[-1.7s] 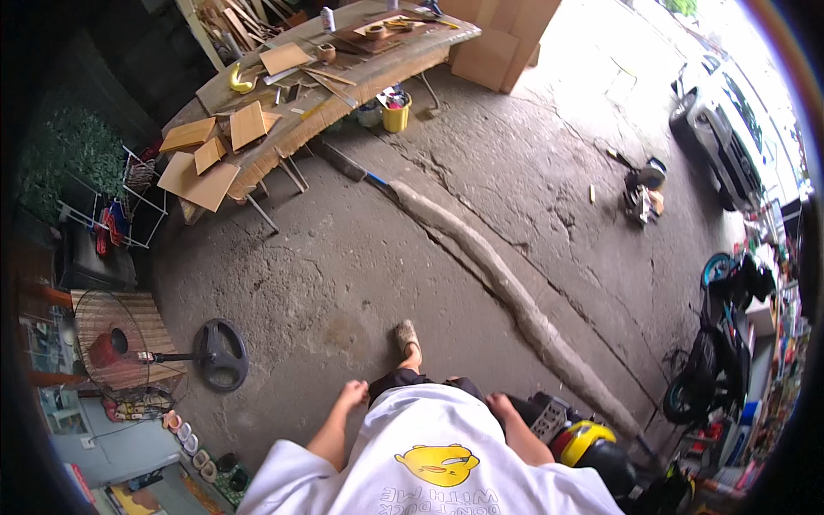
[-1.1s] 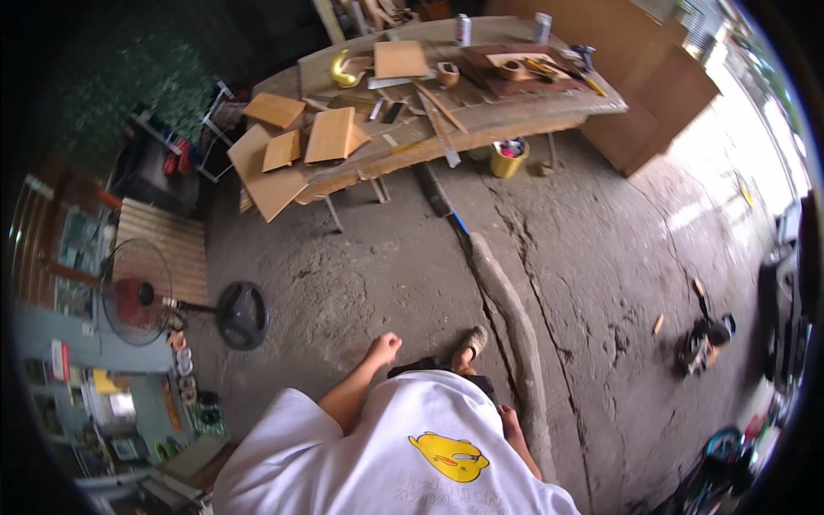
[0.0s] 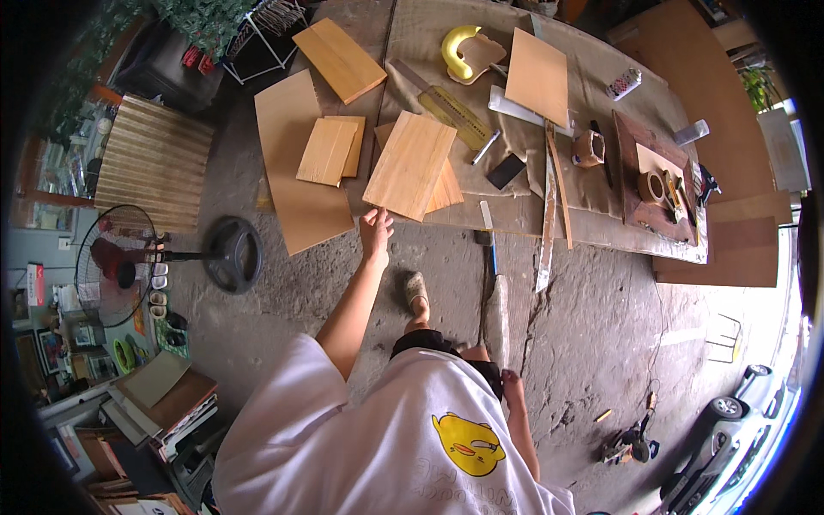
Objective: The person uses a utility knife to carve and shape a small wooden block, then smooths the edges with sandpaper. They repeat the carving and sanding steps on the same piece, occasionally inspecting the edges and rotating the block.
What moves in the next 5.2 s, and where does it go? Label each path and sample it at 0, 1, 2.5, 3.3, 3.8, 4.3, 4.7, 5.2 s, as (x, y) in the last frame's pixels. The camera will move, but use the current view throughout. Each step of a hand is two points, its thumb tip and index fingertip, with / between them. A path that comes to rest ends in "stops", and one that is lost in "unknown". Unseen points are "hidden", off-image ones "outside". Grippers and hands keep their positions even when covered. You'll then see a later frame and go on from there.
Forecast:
large pale wooden board: (409, 165) (426, 167) (434, 125) (434, 148) (431, 161) (424, 166) stops
small wooden block with dark edges: (326, 152) (326, 152) (326, 152) (326, 152) (333, 156) (378, 131) (380, 122) (400, 110)
left hand: (384, 206)/(381, 210) (423, 198)/(405, 194) (431, 118)/(427, 103) (404, 156)/(406, 148) (328, 177)/(328, 184) (338, 164)/(336, 150) (351, 139)/(342, 124) (349, 103)/(342, 97)
right hand: (503, 371)/(502, 371) (455, 188)/(436, 187) (471, 155)/(445, 163) (483, 176)/(467, 177) (459, 183)/(456, 188) (433, 150)/(444, 129) (437, 121)/(439, 109) (474, 98)/(454, 98)

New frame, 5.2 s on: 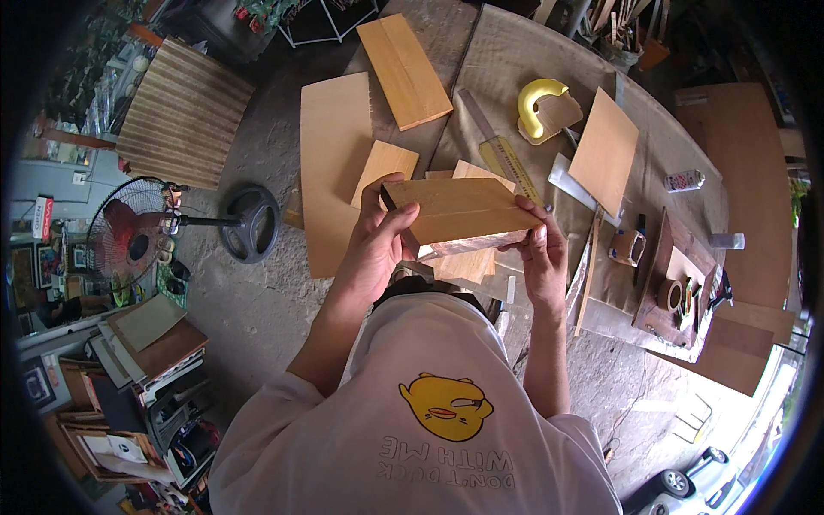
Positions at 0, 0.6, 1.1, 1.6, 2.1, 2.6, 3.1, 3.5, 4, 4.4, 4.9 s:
small wooden block with dark edges: (461, 215) (470, 221) (474, 220) (479, 215) (415, 232) (311, 241) (330, 243) (340, 238) (337, 234) (333, 244) (326, 244)
black sanding block: (544, 250) (544, 250) (544, 250) (544, 250) (544, 250) (544, 250) (544, 250) (544, 250) (543, 253) (421, 245) (331, 238)
left hand: (409, 205)/(401, 176) (398, 214)/(407, 182) (402, 219)/(403, 183) (403, 216)/(401, 177) (383, 235)/(364, 215) (301, 246)/(289, 246) (322, 254)/(309, 243) (339, 248)/(328, 229) (331, 245)/(320, 232) (331, 262)/(326, 243) (323, 282)/(326, 246)
right hand: (542, 225)/(519, 200) (567, 240)/(538, 213) (567, 239)/(549, 204) (538, 242)/(549, 198) (475, 244)/(462, 235) (473, 262)/(474, 253) (464, 262)/(474, 249) (485, 280)/(492, 272) (540, 252)/(552, 258) (423, 256)/(426, 240) (347, 270)/(344, 239)

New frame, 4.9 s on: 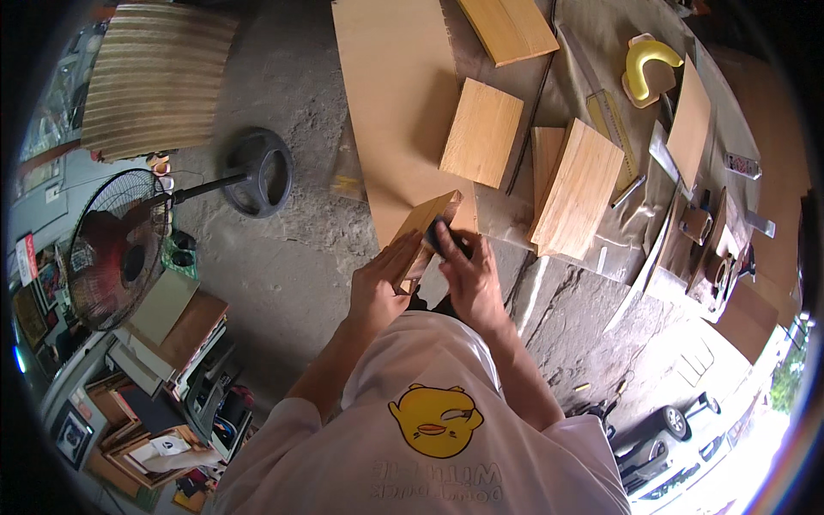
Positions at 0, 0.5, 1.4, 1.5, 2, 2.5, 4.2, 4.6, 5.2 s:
small wooden block with dark edges: (424, 236) (430, 251) (387, 208) (392, 213) (398, 203) (361, 191) (665, 330) (629, 344) (473, 329)
black sanding block: (445, 238) (476, 236) (621, 192) (621, 201) (614, 208) stops
yellow utility knife: hidden hidden hidden hidden hidden hidden (714, 288) (706, 293) (684, 304)
left hand: (412, 276)/(417, 233) (410, 288)/(419, 249) (369, 235)/(375, 204) (374, 230)/(382, 201) (396, 221)/(392, 194) (359, 197)/(343, 175) (669, 339)/(668, 329) (630, 352)/(622, 343) (476, 338)/(452, 323)
right hand: (445, 259)/(442, 223) (476, 256)/(478, 223) (609, 194)/(633, 195) (607, 201)/(635, 206) (571, 291)/(575, 290) (612, 258)/(615, 252) (709, 295)/(714, 294) (708, 306)/(709, 305) (673, 317)/(666, 312)

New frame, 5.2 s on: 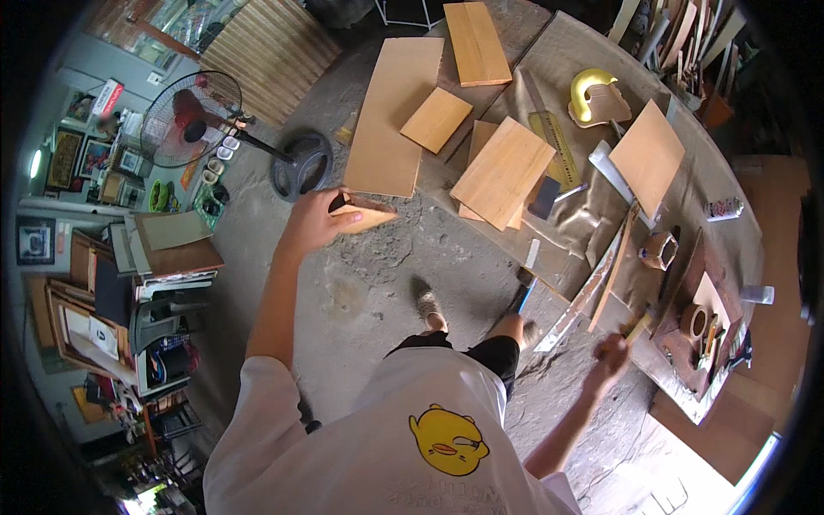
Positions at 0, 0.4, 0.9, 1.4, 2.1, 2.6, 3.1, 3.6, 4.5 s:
small wooden block with dark edges: (363, 212) (374, 157) (381, 159) (378, 159) (382, 146) stops
yellow utility knife: (637, 328) (441, 223) (411, 217) (388, 219) (384, 193) (384, 194) (382, 198) (381, 203) (384, 205)
left hand: (361, 217)/(350, 199) (370, 166)/(368, 151) (371, 169)/(377, 153) (363, 164)/(376, 150) (379, 148)/(379, 135) stops
right hand: (621, 343)/(613, 339) (439, 236)/(438, 240) (400, 223)/(413, 220) (379, 224)/(398, 214) (375, 208)/(398, 188) (373, 210)/(396, 190) (373, 216)/(395, 193) (372, 222)/(394, 198) (379, 218)/(398, 199)

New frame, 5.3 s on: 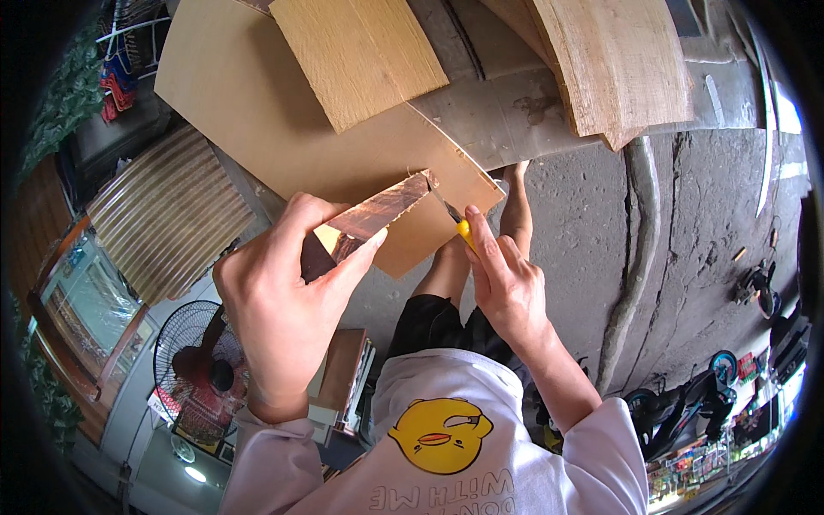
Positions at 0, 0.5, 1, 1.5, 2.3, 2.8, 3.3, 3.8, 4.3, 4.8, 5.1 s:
small wooden block with dark edges: (364, 221) (364, 221) (365, 224) (366, 224) (368, 222) (366, 220) (363, 217) (365, 218) (370, 220) (323, 200) (326, 220)
yellow utility knife: (462, 227) (463, 219) (458, 223) (486, 246) (464, 231) (457, 223) (461, 229) (456, 220) (467, 225) (524, 248) (487, 239)
left hand: (367, 231)/(339, 210) (368, 232)/(340, 217) (367, 232)/(340, 215) (368, 233)/(340, 220) (368, 234)/(342, 218) (366, 230)/(338, 217) (363, 227)/(338, 206) (367, 227)/(339, 213) (371, 234)/(342, 206) (337, 206)/(276, 185) (332, 254)/(286, 224)
right hand: (479, 254)/(471, 212) (474, 245)/(475, 198) (473, 250)/(470, 203) (490, 259)/(491, 217) (481, 250)/(477, 207) (471, 248)/(469, 204) (480, 247)/(474, 206) (475, 247)/(471, 204) (480, 249)/(474, 206) (510, 270)/(529, 226) (486, 266)/(493, 226)

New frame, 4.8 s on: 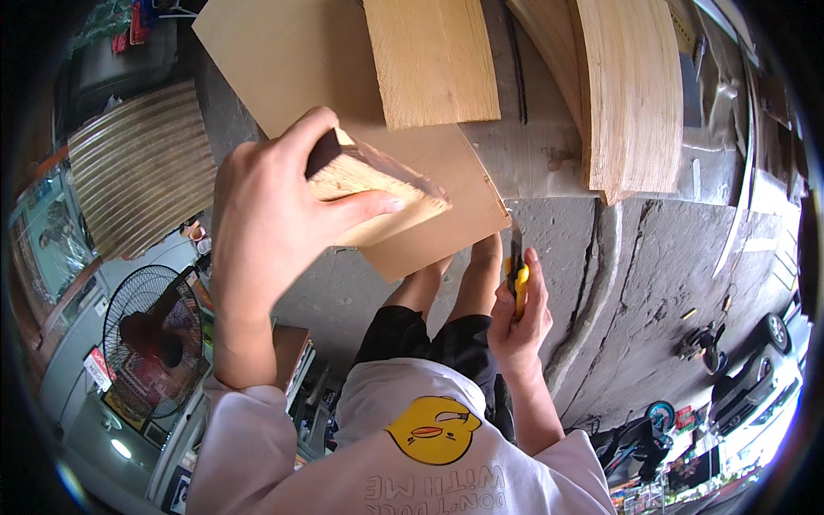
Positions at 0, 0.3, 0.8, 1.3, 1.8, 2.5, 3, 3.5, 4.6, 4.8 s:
small wooden block with dark edges: (377, 187) (376, 207) (409, 264) (418, 267) (417, 271) (415, 269) (416, 274) (305, 239) (361, 210) (362, 210)
yellow utility knife: (519, 272) (487, 258) (470, 250) (461, 239) (464, 247) (472, 254) (476, 249) (454, 249) (431, 216) (429, 215)
left hand: (386, 196)/(336, 158) (366, 240)/(339, 199) (387, 291)/(385, 247) (408, 282)/(390, 269) (407, 286)/(391, 278) (406, 283)/(391, 271) (411, 290)/(393, 279) (307, 264)/(277, 258) (340, 247)/(342, 212) (348, 239)/(334, 217)
right hand: (501, 289)/(529, 254) (481, 282)/(495, 248) (465, 270)/(486, 232) (459, 262)/(477, 223) (471, 268)/(476, 231) (479, 271)/(485, 239) (475, 272)/(491, 232) (419, 256)/(448, 246) (433, 242)/(448, 199) (432, 243)/(444, 198)

